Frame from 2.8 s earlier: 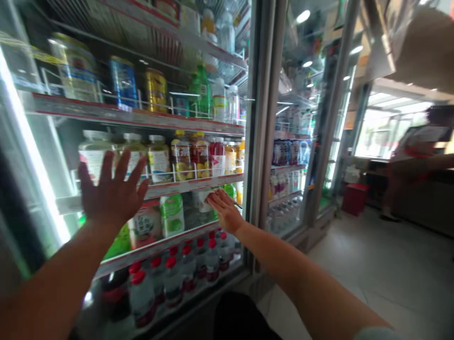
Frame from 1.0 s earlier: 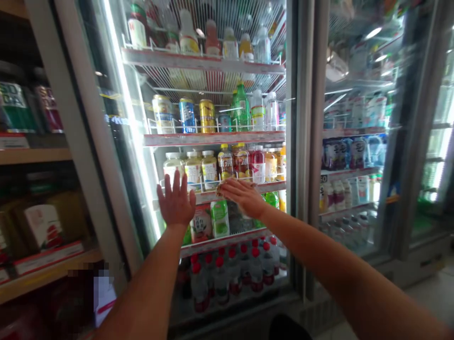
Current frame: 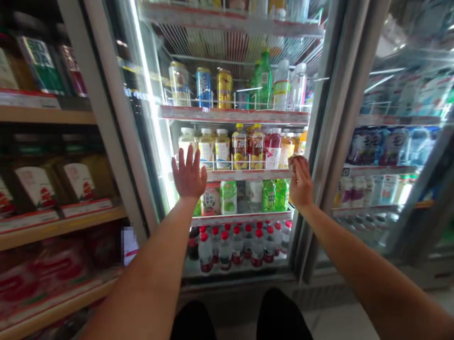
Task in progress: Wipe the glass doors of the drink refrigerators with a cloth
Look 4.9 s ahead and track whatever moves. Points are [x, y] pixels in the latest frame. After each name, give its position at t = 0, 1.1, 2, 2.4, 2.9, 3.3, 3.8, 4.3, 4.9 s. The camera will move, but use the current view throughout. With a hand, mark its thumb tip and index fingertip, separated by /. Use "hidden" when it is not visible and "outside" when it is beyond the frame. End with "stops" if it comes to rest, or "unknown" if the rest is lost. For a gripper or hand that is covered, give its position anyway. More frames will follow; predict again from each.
small brown patterned cloth: [295, 165] [227, 164] [203, 177] [224, 176] [183, 167] [168, 161] [205, 157] [215, 143] [234, 159]
left hand: [205, 168]/[199, 149] [203, 169]/[199, 152] [199, 184]/[204, 173] [231, 181]/[227, 165] [191, 182]/[193, 167] [176, 175]/[177, 156] [210, 173]/[219, 161] [221, 166]/[230, 152] [230, 166]/[243, 155]
right hand: [294, 175]/[293, 161] [233, 175]/[217, 165] [240, 170]/[238, 151] [244, 172]/[244, 154] [248, 173]/[246, 155] [248, 172]/[246, 155] [249, 173]/[246, 155] [245, 177]/[246, 156] [245, 175]/[249, 157]

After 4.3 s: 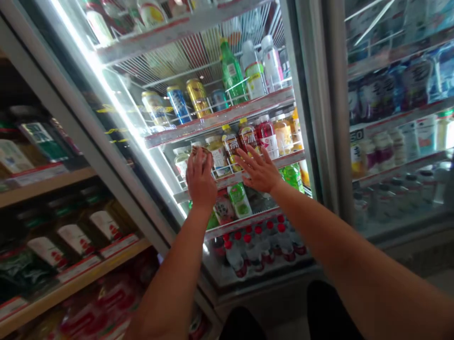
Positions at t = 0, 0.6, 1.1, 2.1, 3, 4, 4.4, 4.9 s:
small brown patterned cloth: [200, 156] [224, 165] [204, 148] [227, 162] [221, 216] [157, 182] [163, 166] [198, 156]
left hand: [213, 175]/[218, 159] [222, 173]/[231, 157] [212, 163]/[218, 145] [222, 169]/[232, 157] [216, 215]/[231, 210] [175, 196]/[176, 180] [182, 182]/[182, 165] [211, 172]/[217, 156]

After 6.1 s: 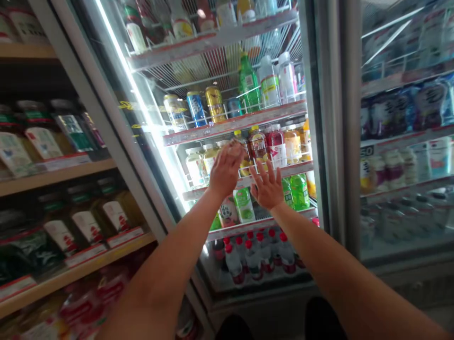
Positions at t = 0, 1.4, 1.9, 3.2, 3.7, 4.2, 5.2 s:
small brown patterned cloth: [232, 152] [198, 189] [200, 183] [252, 188] [244, 170] [253, 146] [236, 182]
left hand: [234, 165]/[244, 151] [199, 201]/[213, 192] [204, 196]/[213, 184] [221, 182]/[216, 166] [228, 184]/[216, 166] stops
right hand: [251, 185]/[250, 167] [251, 185]/[249, 168] [251, 186]/[249, 168] [258, 194]/[243, 187] [251, 177]/[234, 167] [253, 162]/[238, 148] [244, 182]/[223, 179]

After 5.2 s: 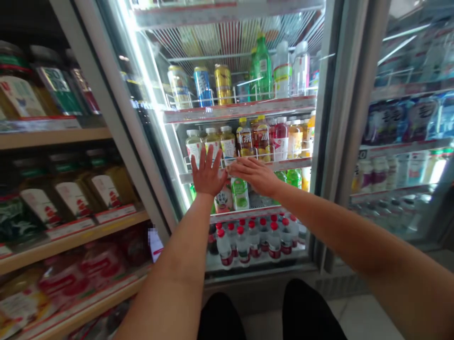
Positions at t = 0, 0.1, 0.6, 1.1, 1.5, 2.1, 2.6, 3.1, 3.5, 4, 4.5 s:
small brown patterned cloth: [240, 167] [247, 147] [257, 134] [238, 159] [241, 156] [246, 144] [253, 142] [245, 162] [244, 162] [242, 165] [247, 150]
right hand: [248, 168]/[228, 163] [253, 158]/[233, 149] [258, 150]/[242, 140] [244, 163]/[226, 156] [247, 161]/[227, 153] [249, 159]/[230, 151] [254, 157]/[238, 146] [250, 168]/[233, 159] [249, 170]/[233, 163] [249, 169]/[231, 163] [251, 162]/[234, 153]

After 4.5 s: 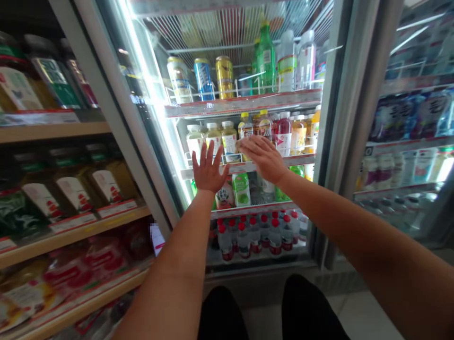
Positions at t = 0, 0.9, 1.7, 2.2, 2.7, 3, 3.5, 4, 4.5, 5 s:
small brown patterned cloth: [250, 146] [250, 147] [254, 149] [243, 167] [246, 163] [249, 163] [257, 171] [269, 157] [250, 146] [246, 138]
right hand: [253, 159]/[236, 149] [252, 160]/[235, 151] [255, 160]/[239, 150] [249, 172]/[231, 165] [252, 170]/[235, 162] [254, 170]/[237, 162] [265, 174]/[248, 169] [275, 165]/[259, 158] [252, 160]/[234, 149] [247, 152]/[229, 139]

